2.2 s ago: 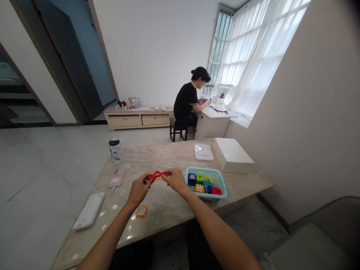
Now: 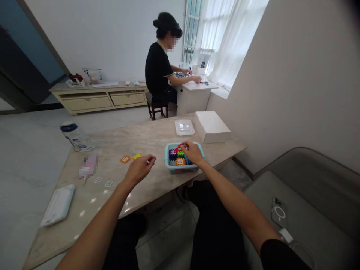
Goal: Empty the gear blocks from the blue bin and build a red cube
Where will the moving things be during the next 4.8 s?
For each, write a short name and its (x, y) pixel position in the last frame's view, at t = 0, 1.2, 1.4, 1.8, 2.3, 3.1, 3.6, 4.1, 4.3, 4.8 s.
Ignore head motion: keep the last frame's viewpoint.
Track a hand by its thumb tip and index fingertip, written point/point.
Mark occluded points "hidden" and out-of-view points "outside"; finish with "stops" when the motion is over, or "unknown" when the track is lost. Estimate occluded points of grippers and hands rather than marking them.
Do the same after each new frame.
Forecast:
orange gear block with white center: (112, 200) (112, 200) (112, 200) (112, 200) (112, 200) (121, 208) (129, 202) (127, 202) (124, 188) (110, 192)
left hand: (155, 160)/(156, 162) (123, 166)/(124, 168) (110, 177)/(112, 178) (106, 181)/(109, 182) (107, 182)/(110, 183) (94, 195)/(100, 191) (123, 180)/(129, 177) (124, 182)/(130, 178) (119, 180)/(121, 174) (123, 189)/(123, 188)
right hand: (181, 147)/(181, 146) (172, 151)/(170, 151) (159, 154)/(157, 153) (129, 199)/(128, 188) (128, 191)/(125, 190) (129, 202)/(125, 200) (136, 203)/(136, 195) (137, 199)/(132, 194) (135, 188)/(132, 189) (126, 188)/(123, 186)

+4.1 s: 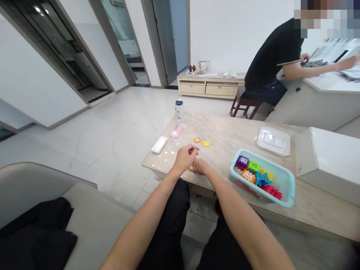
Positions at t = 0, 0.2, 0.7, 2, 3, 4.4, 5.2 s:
orange gear block with white center: (192, 167) (196, 157) (191, 154) (165, 157) (189, 154) (187, 145) (189, 154)
orange square frame: (197, 140) (197, 140) (197, 140) (193, 156) (202, 164) hidden hidden
left hand: (195, 152)/(199, 151) (192, 148)/(195, 145) (191, 156)/(190, 155) (173, 160)/(174, 162) (192, 156)/(191, 155) (187, 149)/(186, 147) (190, 153)/(190, 154)
right hand: (193, 169)/(192, 163) (196, 160)/(194, 159) (192, 157)/(191, 154) (195, 158)/(196, 155) (203, 163)/(204, 163) (192, 144)/(192, 145) (193, 151)/(188, 148)

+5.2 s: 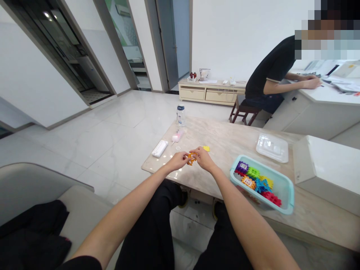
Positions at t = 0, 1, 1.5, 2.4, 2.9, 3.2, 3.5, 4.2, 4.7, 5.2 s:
orange gear block with white center: (191, 158) (190, 152) (192, 153) (193, 157) (193, 159) (193, 158) (194, 159) (202, 152) (257, 161) (250, 170)
left hand: (191, 158)/(191, 159) (190, 155)/(188, 153) (188, 155)/(190, 153) (192, 159)/(194, 159) (194, 162)/(194, 164) (194, 162)/(194, 164) (194, 161)/(196, 163) (203, 154)/(201, 154) (231, 168)/(232, 164) (224, 171)/(224, 171)
right hand: (194, 155)/(189, 153) (188, 154)/(190, 148) (190, 157)/(193, 151) (189, 161)/(190, 156) (190, 165)/(190, 156) (189, 165)/(190, 156) (192, 164)/(189, 154) (199, 159)/(200, 148) (260, 164)/(259, 162) (249, 171)/(249, 167)

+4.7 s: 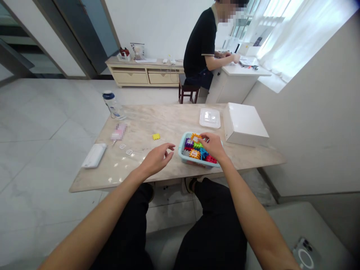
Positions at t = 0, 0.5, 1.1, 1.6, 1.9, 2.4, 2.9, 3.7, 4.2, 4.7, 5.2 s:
orange gear block with white center: (196, 137) (195, 146) hidden hidden hidden hidden hidden hidden hidden hidden hidden
small yellow block: (156, 137) (156, 137) (156, 137) (156, 137) (156, 137) (152, 143) (150, 147) (181, 146) (203, 145) (197, 149) (189, 155)
small white square frame: (122, 146) (122, 146) (122, 146) (123, 150) (123, 152) (123, 154) (120, 152) (124, 151) stops
left hand: (174, 153)/(176, 148) (169, 158)/(172, 157) (146, 158)/(146, 158) (122, 155)/(121, 150) (130, 155)/(125, 150) (125, 157)/(126, 156) (123, 152)/(123, 148) (167, 139)/(168, 133) (191, 141)/(192, 142) (185, 139)/(186, 140) (180, 144)/(181, 145)
right hand: (198, 139)/(198, 138) (194, 147)/(194, 144) (147, 145)/(146, 144) (152, 148)/(151, 136) (163, 144)/(164, 137) (153, 145)/(153, 142) (151, 151)/(153, 146) (211, 138)/(208, 135) (205, 153)/(202, 151) (198, 153)/(200, 144) (203, 145)/(203, 148)

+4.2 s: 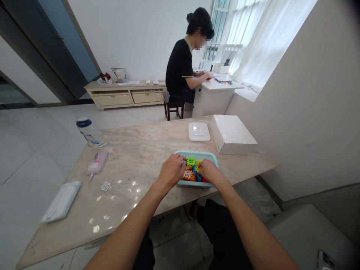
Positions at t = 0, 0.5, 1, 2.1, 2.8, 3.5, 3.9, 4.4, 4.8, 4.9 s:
small yellow block: (199, 164) (193, 171) (185, 180) stops
green gear blocks: (191, 162) (191, 162) (191, 162) (191, 162) (193, 162) (157, 162) (134, 182) (141, 185) stops
left hand: (184, 162)/(186, 162) (178, 161)/(179, 162) (173, 168)/(174, 167) (177, 176)/(173, 177) (180, 176)/(178, 174) (151, 154)/(159, 158) (139, 178)/(137, 178) (137, 184)/(133, 180) (131, 184)/(131, 182) (128, 185)/(128, 186)
right hand: (201, 172)/(198, 170) (194, 173)/(195, 163) (198, 163)/(198, 167) (194, 162)/(195, 163) (195, 161)/(198, 165) (165, 158)/(165, 161) (134, 178)/(139, 182) (151, 180)/(155, 177) (156, 182)/(155, 176) (155, 183)/(155, 178)

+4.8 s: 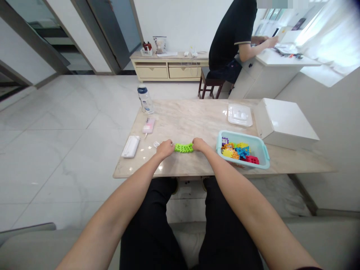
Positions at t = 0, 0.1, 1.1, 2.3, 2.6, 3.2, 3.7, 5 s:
purple gear blocks: (225, 141) (225, 141) (225, 141) (234, 133) (213, 126) (181, 136) (184, 145) (186, 145)
left hand: (174, 146)/(172, 145) (172, 147)/(170, 148) (209, 138)/(209, 140) (195, 140)/(193, 141) (190, 128)/(193, 135) (181, 138)/(179, 142) (180, 147)/(177, 148) (184, 151)/(180, 145)
right hand: (193, 150)/(191, 146) (193, 150)/(192, 147) (232, 138)/(233, 141) (231, 132)/(231, 137) (213, 123)/(212, 126) (179, 136)/(178, 137) (185, 145)/(185, 145) (188, 156)/(191, 137)

